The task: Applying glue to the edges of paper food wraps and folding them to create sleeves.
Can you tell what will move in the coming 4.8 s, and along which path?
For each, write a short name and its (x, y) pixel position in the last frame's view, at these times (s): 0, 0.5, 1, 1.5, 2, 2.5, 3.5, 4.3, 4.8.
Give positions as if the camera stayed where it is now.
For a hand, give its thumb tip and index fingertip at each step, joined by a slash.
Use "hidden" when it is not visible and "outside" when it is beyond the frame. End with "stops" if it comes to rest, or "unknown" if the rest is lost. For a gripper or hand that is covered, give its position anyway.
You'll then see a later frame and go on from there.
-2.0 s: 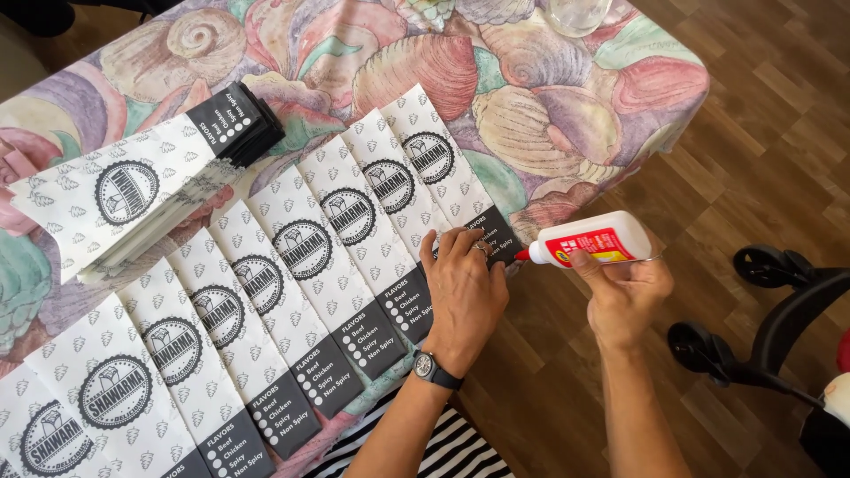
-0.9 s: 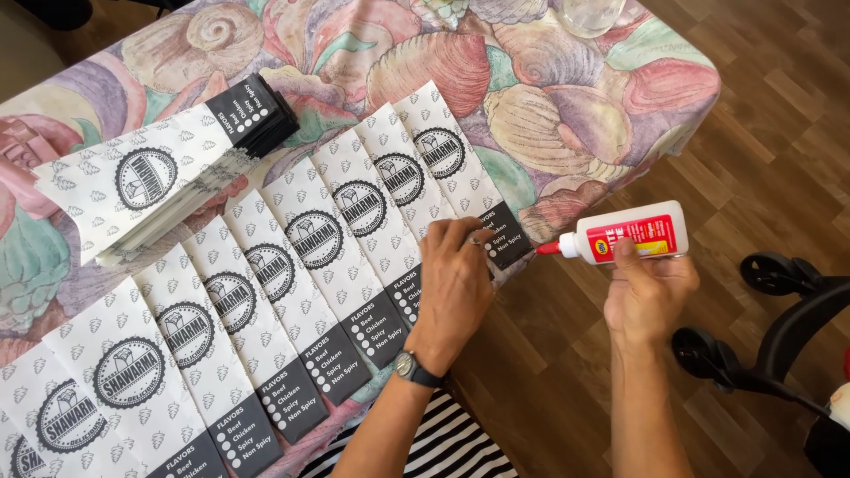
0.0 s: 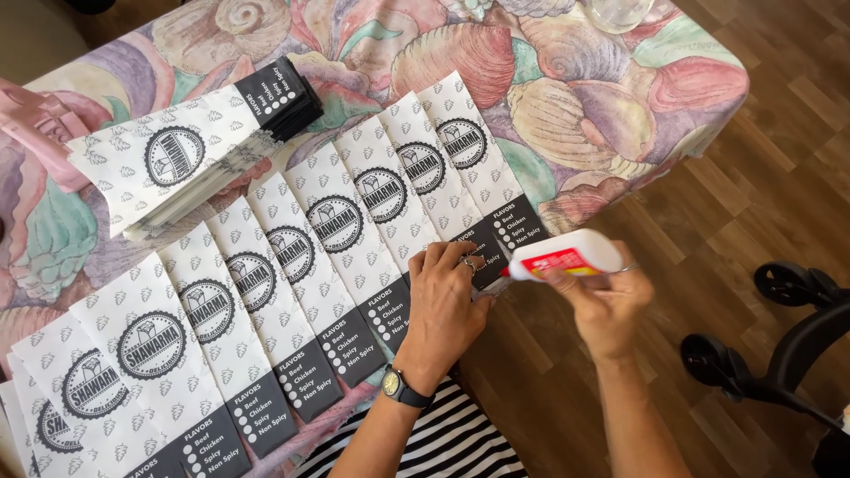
white glue bottle with red label: (564, 258) (553, 264) (557, 261) (555, 261) (596, 250) (518, 282) (497, 292) (550, 270) (483, 300)
left hand: (489, 301)/(479, 270) (493, 296)/(480, 269) (474, 272)/(482, 268) (486, 283)/(474, 271) (449, 273)/(460, 269) (452, 328)/(446, 299) (427, 305)/(447, 298) (428, 303)/(446, 300) (413, 354)/(405, 327)
right hand: (546, 271)/(575, 251) (536, 279)/(561, 260) (540, 271)/(566, 253) (538, 270)/(565, 254) (586, 255)/(621, 234) (503, 300)/(528, 275) (482, 310)/(507, 284) (537, 282)/(569, 257) (473, 320)/(495, 290)

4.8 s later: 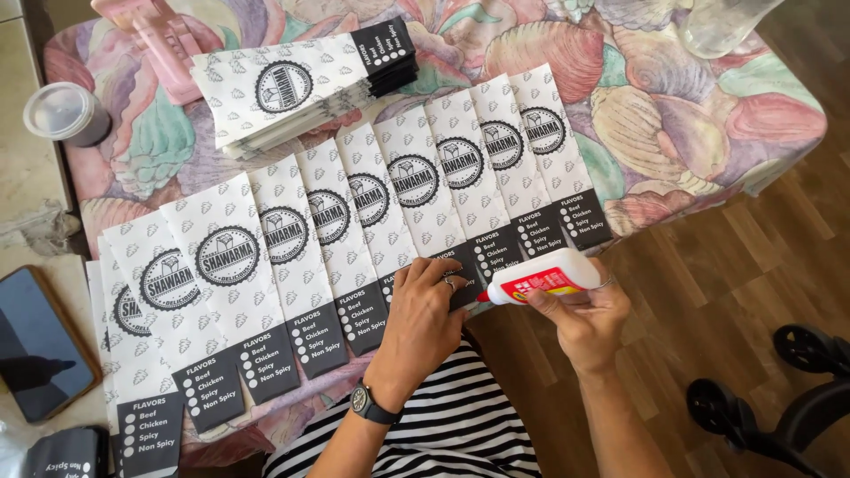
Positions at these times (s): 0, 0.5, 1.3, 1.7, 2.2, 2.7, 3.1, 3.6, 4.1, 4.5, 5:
white glue bottle with red label: (543, 278) (531, 279) (550, 281) (519, 284) (508, 287) (551, 279) (479, 296) (504, 286) (467, 301) (491, 292) (520, 284)
left hand: (463, 317)/(461, 290) (464, 322)/(462, 290) (463, 304)/(462, 290) (441, 297)/(462, 292) (435, 295)/(462, 293) (419, 299)/(429, 298) (419, 338)/(414, 311) (416, 324)/(412, 311) (400, 318)/(414, 313) (416, 328)/(414, 313) (411, 328)/(412, 313)
right hand: (530, 294)/(557, 270) (519, 299)/(541, 274) (541, 294)/(567, 272) (509, 302)/(532, 276) (495, 301)/(519, 275) (538, 291)/(570, 263) (473, 316)/(488, 288) (498, 302)/(518, 276) (460, 318)/(478, 287) (484, 308)/(506, 278) (509, 295)/(537, 263)

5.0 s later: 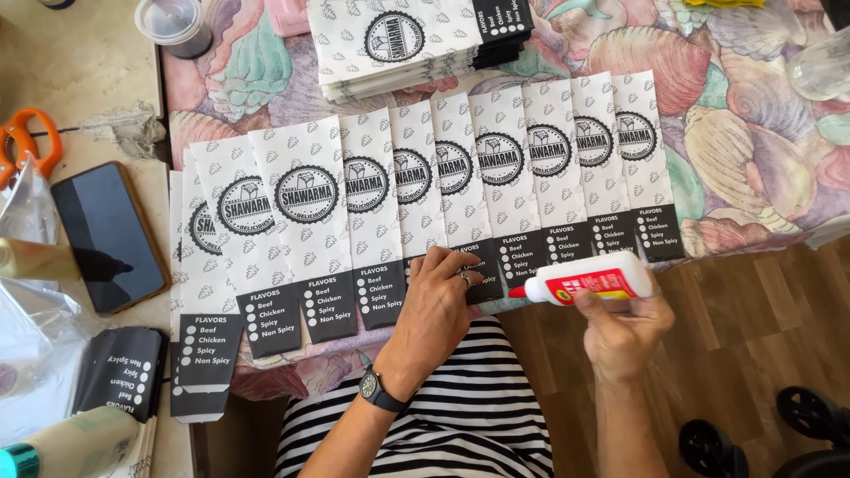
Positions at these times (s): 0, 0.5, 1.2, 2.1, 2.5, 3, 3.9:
white glue bottle with red label: (588, 281) (510, 290) (526, 289) (535, 289) (468, 300) (436, 300) (466, 300)
left hand: (474, 303)/(479, 288) (430, 323)/(427, 296) (430, 312)/(426, 297) (403, 299)/(430, 298) (381, 331)/(383, 311) (377, 341)/(383, 308) (344, 326)/(381, 301)
right hand: (575, 290)/(611, 265) (501, 309)/(523, 279) (522, 305)/(543, 276) (528, 301)/(558, 272) (462, 322)/(480, 293) (431, 322)/(446, 293) (455, 312)/(471, 295)

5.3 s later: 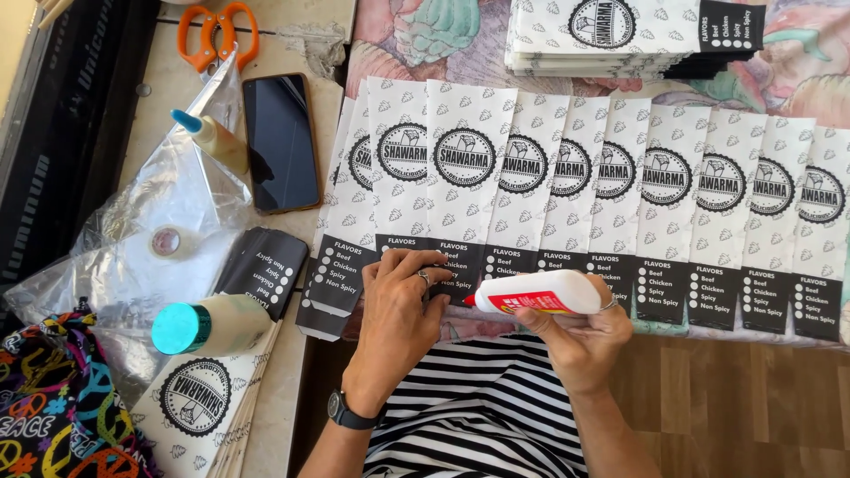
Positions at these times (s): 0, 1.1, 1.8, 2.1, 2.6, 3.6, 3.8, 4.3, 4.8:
white glue bottle with red label: (537, 295) (546, 295) (502, 291) (557, 297) (494, 283) (474, 283) (443, 278) (533, 279) (832, 285)
left hand: (443, 297)/(450, 282) (434, 314)/(453, 268) (421, 292)/(452, 274) (418, 289)/(453, 265) (397, 293)/(392, 274) (392, 294)/(394, 282) (373, 288)/(393, 279) (371, 290)/(395, 275) (462, 308)/(498, 291)
right hand: (531, 315)/(557, 290) (534, 307)/(560, 288) (497, 308)/(519, 281) (548, 307)/(575, 286) (485, 294)/(507, 275) (466, 301)/(487, 272) (437, 295)/(458, 266) (535, 293)/(552, 267) (846, 277)/outside

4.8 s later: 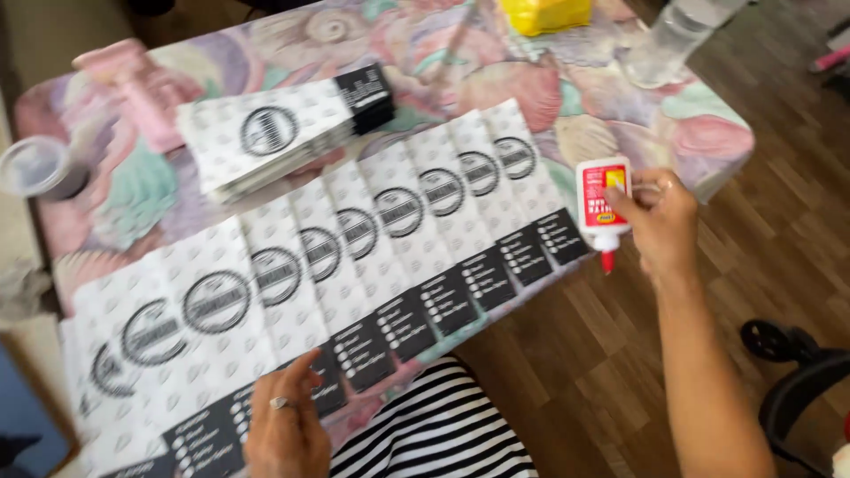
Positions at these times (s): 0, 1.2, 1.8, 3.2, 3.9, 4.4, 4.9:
white glue bottle with red label: (604, 202) (660, 178) stops
black and white shawarma paper wrap: (531, 181) (577, 168) (572, 168) (568, 170) (571, 164) stops
black and white shawarma paper wrap: (494, 197) (494, 197) (494, 197) (494, 197) (494, 197) (527, 177) (530, 182)
left hand: (292, 384)/(316, 351) (593, 256)/(593, 259) (588, 251)/(579, 268) (578, 259)/(574, 248) (578, 252)/(584, 246) (545, 272)/(552, 259) (527, 283)/(545, 277)
right hand: (608, 192)/(628, 182) (637, 248)/(627, 242) (619, 239)/(619, 241) (597, 233)/(622, 227) (629, 214)/(627, 215) (577, 271)/(573, 256) (591, 264)/(583, 262)

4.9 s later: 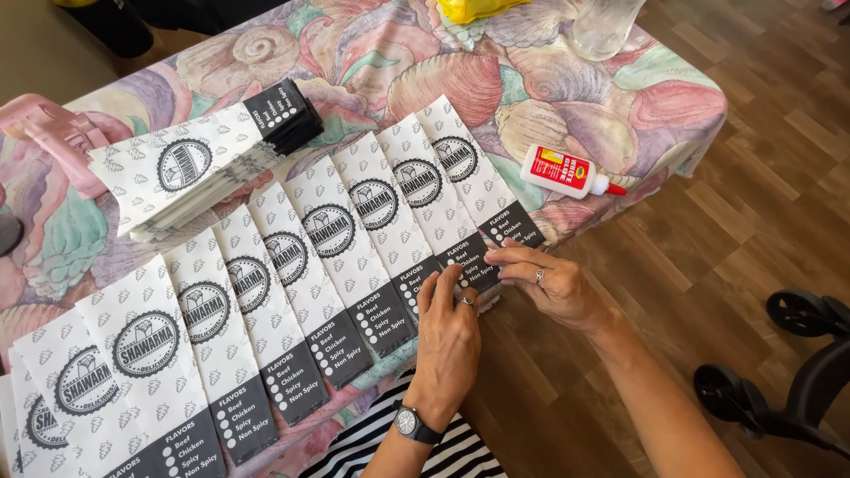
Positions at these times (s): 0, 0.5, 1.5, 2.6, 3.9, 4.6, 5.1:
left hand: (451, 310)/(469, 299) (472, 291)/(465, 294) (473, 291)/(467, 283) (461, 311)/(475, 280) (437, 320)/(424, 317) (436, 324)/(430, 312) (434, 318)/(432, 312)
right hand: (507, 277)/(498, 278) (487, 272)/(502, 268) (483, 263)/(490, 257) (482, 272)/(471, 271) (448, 301)/(458, 297) (445, 293)/(450, 289) (441, 294)/(447, 287)

